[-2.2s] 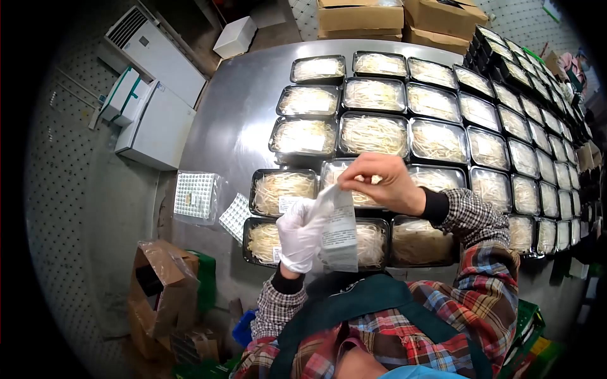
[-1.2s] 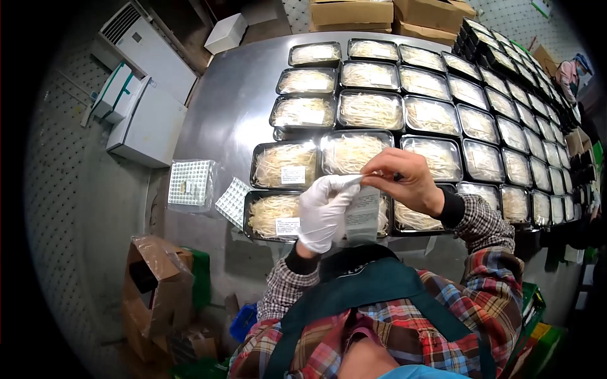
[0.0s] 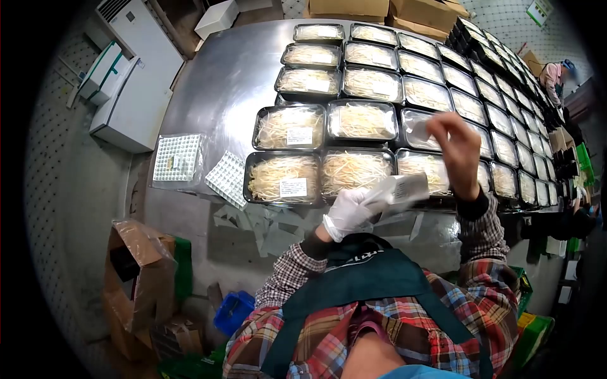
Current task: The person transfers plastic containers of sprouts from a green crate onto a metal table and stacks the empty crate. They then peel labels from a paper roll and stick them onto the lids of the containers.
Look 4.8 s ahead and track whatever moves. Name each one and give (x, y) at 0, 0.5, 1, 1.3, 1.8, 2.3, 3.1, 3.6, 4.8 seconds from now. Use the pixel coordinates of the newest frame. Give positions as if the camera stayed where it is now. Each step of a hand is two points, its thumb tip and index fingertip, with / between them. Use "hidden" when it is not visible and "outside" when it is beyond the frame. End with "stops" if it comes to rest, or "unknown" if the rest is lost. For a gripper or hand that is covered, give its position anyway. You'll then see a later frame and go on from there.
strip of label backing paper: (400, 190) (364, 216) (380, 235) (372, 232) (365, 235) (362, 233) hidden hidden (353, 224)
white printed label: (420, 130) (379, 124) (378, 125) (379, 125) (377, 125) (372, 123) (379, 128) stops
left hand: (383, 207)/(381, 199) (352, 226)/(351, 221) (361, 242)/(363, 233) (353, 243)/(355, 234) (347, 241)/(348, 235) (343, 238)/(345, 234) (340, 211)/(346, 206) (314, 283)/(311, 281) (352, 220)/(351, 216)
right hand: (418, 132)/(416, 125) (397, 132)/(398, 122) (387, 121)/(395, 121) (386, 120)/(393, 119) (384, 120)/(392, 118) (380, 115)/(387, 119) (399, 210)/(394, 210) (380, 272)/(379, 274) (371, 275)/(372, 274)

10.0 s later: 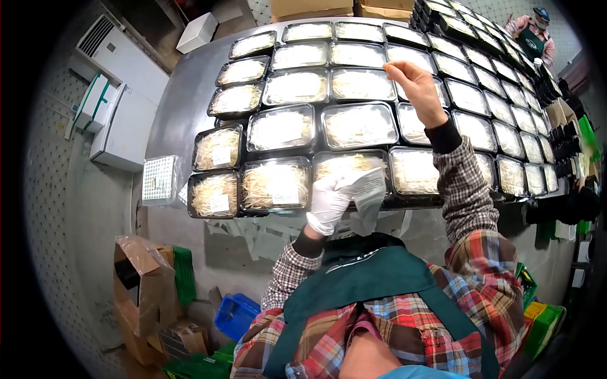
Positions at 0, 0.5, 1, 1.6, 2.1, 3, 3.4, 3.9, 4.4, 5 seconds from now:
strip of label backing paper: (368, 194) (376, 178) (331, 201) (335, 185) (361, 183) (366, 166) (382, 163) (345, 190) (400, 203) (413, 246)
white printed label: (381, 76) (374, 81) (377, 89) (375, 88) (375, 88) (375, 88) (375, 88) (375, 88) (375, 88) hidden
white printed label: hidden hidden hidden (328, 163) (351, 158) (371, 57) (371, 57) (371, 57) (371, 57) hidden
white printed label: hidden hidden hidden hidden hidden hidden (375, 26) (371, 32) (406, 49) hidden
white printed label: hidden hidden hidden hidden hidden hidden hidden hidden (393, 187) (435, 183)
left hand: (359, 182)/(360, 173) (364, 171)/(362, 156) (318, 187)/(324, 181) (326, 166)/(318, 145) (353, 162)/(348, 155) (349, 134)/(352, 136) (379, 150)/(378, 139) (339, 186)/(322, 170) (399, 196)/(394, 187) (412, 241)/(410, 217)
right hand: (387, 69)/(379, 66) (382, 73)/(377, 78) (384, 84)/(390, 77) (343, 169)/(336, 135) (363, 145)/(362, 136) (375, 97)/(360, 97) (382, 26)/(380, 32) (379, 32)/(379, 27) (415, 186)/(414, 179) (445, 181)/(453, 177)

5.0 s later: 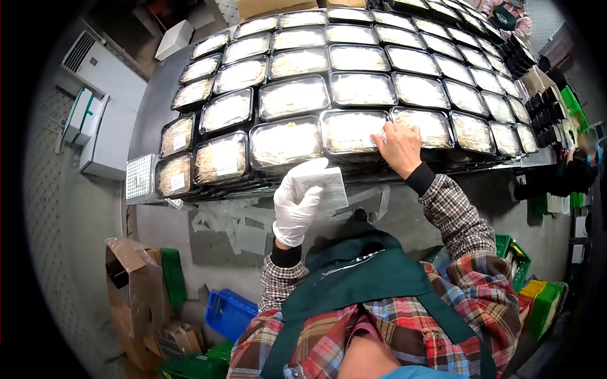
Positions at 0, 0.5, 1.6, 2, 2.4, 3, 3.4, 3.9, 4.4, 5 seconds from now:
strip of label backing paper: (324, 190) (380, 156) (392, 139) (347, 137) (381, 108) (350, 126) (370, 99) (337, 135) (330, 220) (367, 284)
white printed label: hidden (375, 142) (375, 93) (375, 93) (375, 93) (375, 93) (375, 93) (375, 93) hidden hidden
white printed label: hidden hidden (383, 59) (367, 62) (372, 60) (372, 60) (372, 60) (372, 60) hidden hidden
white printed label: hidden hidden hidden hidden (379, 93) (358, 36) (365, 33) (365, 33) hidden hidden
white printed label: hidden hidden hidden hidden hidden hidden (370, 84) (361, 13) hidden hidden
left hand: (322, 185)/(313, 159) (383, 147)/(377, 144) (391, 128)/(389, 122) (325, 128)/(307, 116) (376, 95)/(368, 100) (341, 112)/(324, 105) (364, 95)/(357, 96) (329, 135)/(327, 141) (311, 205)/(292, 193) (360, 282)/(358, 275)
right hand: (379, 135)/(388, 131) (393, 131)/(388, 126) (393, 55)/(390, 60) (375, 58)/(380, 58) (390, 97)/(381, 98) (365, 34)/(369, 32) (388, 85)/(373, 91) (363, 8)/(366, 10) (315, 40)/(311, 42) (365, 247)/(362, 244)

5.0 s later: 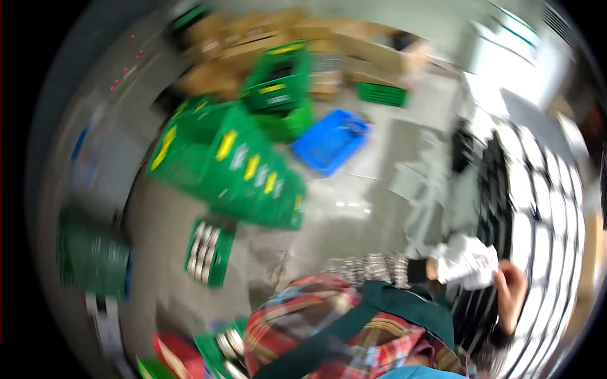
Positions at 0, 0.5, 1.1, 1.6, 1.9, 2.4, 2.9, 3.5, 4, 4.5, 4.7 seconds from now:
strip of label backing paper: (479, 270) (462, 352) (498, 350) (489, 374) (500, 358) (503, 359) (504, 368) (513, 358) (518, 365) (513, 350) (514, 349)
white printed label: hidden (469, 352) (490, 358) stops
white printed label: hidden hidden hidden (496, 371) (510, 361) stops
white printed label: hidden hidden hidden hidden hidden hidden (513, 362) (528, 358) stops
left hand: (490, 264)/(489, 264) (460, 351)/(468, 347) (508, 344)/(515, 341) (493, 374)/(498, 368) (503, 358)/(507, 358) (514, 354)/(515, 353) (514, 362)/(512, 359) (517, 354)/(517, 351) (528, 353)/(526, 351) (513, 353)/(517, 346) (514, 352)/(515, 346)
right hand: (496, 275)/(496, 273) (475, 365)/(475, 365) (494, 367)/(502, 366) outside (517, 367)/(509, 372) (508, 368)/(514, 363) (514, 369)/(518, 361) (530, 361)/(529, 365) (530, 369)/(533, 368) (545, 357)/(542, 360) (540, 363)/(544, 363)

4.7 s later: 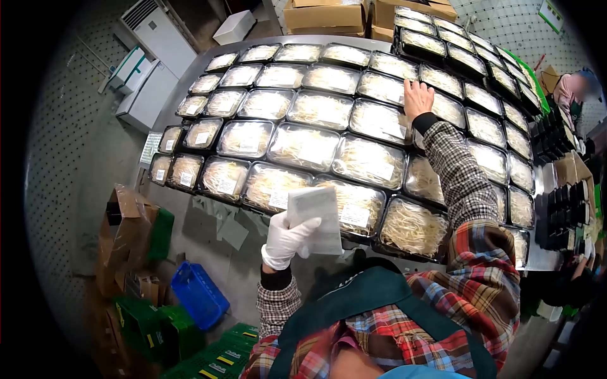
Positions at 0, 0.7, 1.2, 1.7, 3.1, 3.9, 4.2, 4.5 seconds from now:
strip of label backing paper: (315, 218) (362, 200) (344, 197) (389, 188) (409, 197) (410, 210) (412, 227) (401, 231)
white printed label: hidden (398, 62) (404, 71) stops
white printed label: hidden hidden hidden (390, 160) (453, 87) stops
white printed label: hidden hidden hidden hidden (449, 136) (453, 114) stops
white printed label: hidden hidden hidden hidden hidden (422, 185) (471, 135) (449, 149)
left hand: (316, 221)/(315, 213) (362, 199)/(359, 185) (344, 206)/(341, 196) (384, 170)/(373, 166) (416, 193)/(412, 184) (416, 202)/(415, 189) (420, 216)/(417, 210) (404, 230)/(406, 216)
right hand: (407, 96)/(409, 88) (407, 60)/(402, 57) (416, 70)/(417, 67) (406, 159)/(403, 153) (451, 136)/(447, 133) (433, 194)/(429, 182) (479, 145)/(475, 145) (455, 148)/(460, 145)

